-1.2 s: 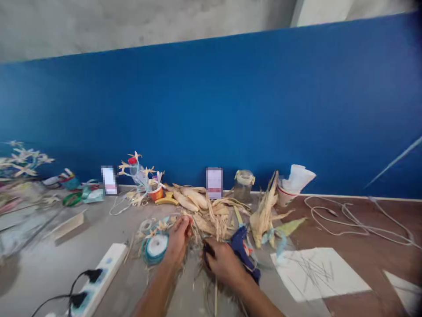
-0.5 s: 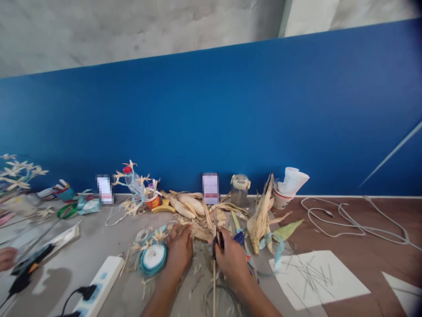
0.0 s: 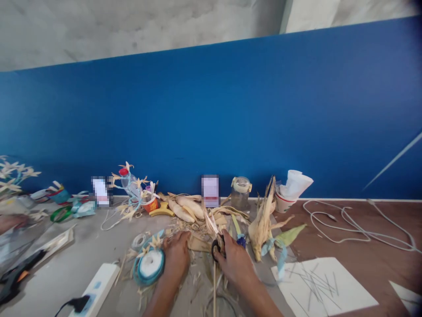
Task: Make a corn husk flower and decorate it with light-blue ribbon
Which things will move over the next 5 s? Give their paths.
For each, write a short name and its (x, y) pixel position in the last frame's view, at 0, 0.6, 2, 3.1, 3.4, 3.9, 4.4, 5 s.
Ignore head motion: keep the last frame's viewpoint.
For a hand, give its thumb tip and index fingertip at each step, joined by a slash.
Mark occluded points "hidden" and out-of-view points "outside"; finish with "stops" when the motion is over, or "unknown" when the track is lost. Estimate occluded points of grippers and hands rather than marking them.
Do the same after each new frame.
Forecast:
black-handled scissors: (216, 240) (210, 242) (206, 255) stops
small corn husk piece: hidden hidden (181, 233) (191, 235) (192, 234) (196, 239) (200, 239) (192, 236)
left hand: (184, 240)/(192, 233) (183, 238)/(189, 234) (170, 235)/(178, 234) (190, 236)/(191, 248) (190, 236)/(190, 247) (194, 242)/(197, 249) (199, 244)/(198, 251) (192, 237)/(192, 243)
right hand: (220, 249)/(221, 231) (215, 244)/(216, 241) (193, 231)/(192, 232) (196, 238)/(190, 240) (208, 224)/(204, 222) (197, 234)/(197, 239) (201, 235)/(205, 241) (209, 232)/(207, 232)

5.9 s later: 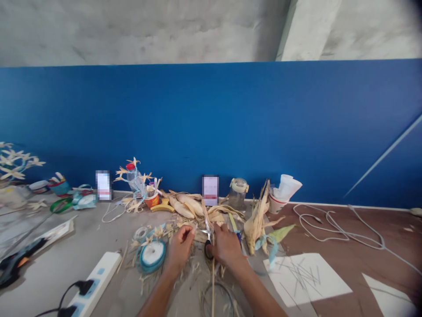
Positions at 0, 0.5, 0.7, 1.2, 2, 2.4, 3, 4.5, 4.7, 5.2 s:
black-handled scissors: (209, 240) (215, 230) (207, 237) (212, 224) (212, 224) (213, 223) (195, 241) stops
small corn husk piece: (193, 228) (194, 228) (194, 230) (199, 234) (203, 237) (203, 236) (189, 230) stops
left hand: (195, 230)/(195, 234) (194, 229)/(195, 235) (195, 229)/(195, 235) (199, 234)/(200, 238) (204, 237)/(204, 241) (202, 234)/(201, 242) (189, 229)/(190, 234) stops
right hand: (213, 244)/(214, 228) (212, 233)/(211, 224) (203, 245)/(204, 229) (206, 229)/(211, 220) (207, 231)/(210, 221) (206, 232)/(209, 221) (199, 255)/(195, 236) (198, 254)/(190, 238) stops

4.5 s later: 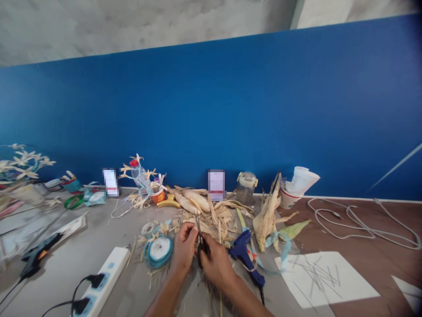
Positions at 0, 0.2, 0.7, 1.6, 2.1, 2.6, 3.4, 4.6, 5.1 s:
black-handled scissors: (200, 240) (200, 240) (201, 241) (202, 241) (216, 229) (219, 229) (213, 232) (200, 247) (199, 247)
small corn husk piece: (196, 226) (197, 226) (197, 227) (196, 225) (200, 226) (209, 232) (196, 226) (192, 226) (191, 224)
left hand: (197, 226)/(197, 231) (197, 226)/(197, 231) (197, 225)/(197, 231) (196, 224)/(197, 230) (200, 226)/(201, 228) (209, 232)/(208, 234) (198, 224)/(198, 229) (192, 221)/(192, 226) (191, 221)/(192, 227)
right hand: (204, 251)/(196, 235) (205, 251)/(196, 235) (204, 251)/(195, 235) (203, 251)/(193, 236) (208, 236)/(211, 222) (213, 230)/(216, 220) (207, 236)/(209, 226) (196, 253)/(191, 243) (196, 254)/(190, 245)

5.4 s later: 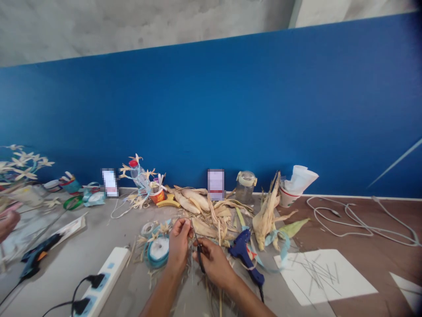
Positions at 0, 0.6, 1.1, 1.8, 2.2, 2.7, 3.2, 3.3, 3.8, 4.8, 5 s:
black-handled scissors: (198, 247) (199, 245) (202, 243) (200, 246) (199, 247) (205, 247) (208, 248) stops
right hand: (195, 255)/(190, 246) (197, 253)/(191, 248) (197, 248)/(196, 245) (194, 251)/(193, 249) (193, 254)/(192, 254) (203, 255)/(199, 256) (209, 260)/(204, 259) (209, 260)/(204, 259) (210, 261)/(205, 260) (211, 259)/(208, 262) (211, 260)/(208, 262)

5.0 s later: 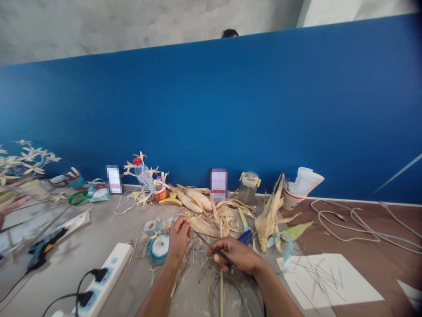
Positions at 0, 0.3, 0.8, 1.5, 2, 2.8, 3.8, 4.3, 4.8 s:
black-handled scissors: (212, 248) (213, 248) (213, 248) (216, 245) (212, 247) (208, 249) (213, 239) (205, 242) (210, 238)
small corn husk piece: (189, 221) (189, 221) (189, 222) (188, 218) (188, 218) (189, 220) (190, 221) (194, 220) (200, 224)
right hand: (213, 259)/(210, 261) (212, 259)/(210, 261) (213, 261)/(210, 261) (213, 252)/(208, 248) (210, 256)/(204, 253) (206, 255)/(204, 256) (211, 245)/(209, 238) (210, 239)/(212, 225) (202, 223)/(202, 226)

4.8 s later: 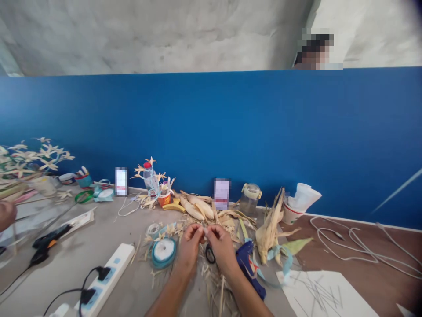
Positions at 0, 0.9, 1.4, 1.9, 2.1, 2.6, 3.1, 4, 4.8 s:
small corn husk piece: (204, 229) hidden hidden (205, 236) (210, 236) (211, 236) (215, 237) (217, 238) (216, 235)
right hand: (207, 228)/(206, 232) (194, 254)/(195, 256) (199, 249)/(201, 249) (208, 240)/(209, 245) (211, 243)/(208, 246) (214, 241)/(211, 243) (221, 238)/(218, 239) stops

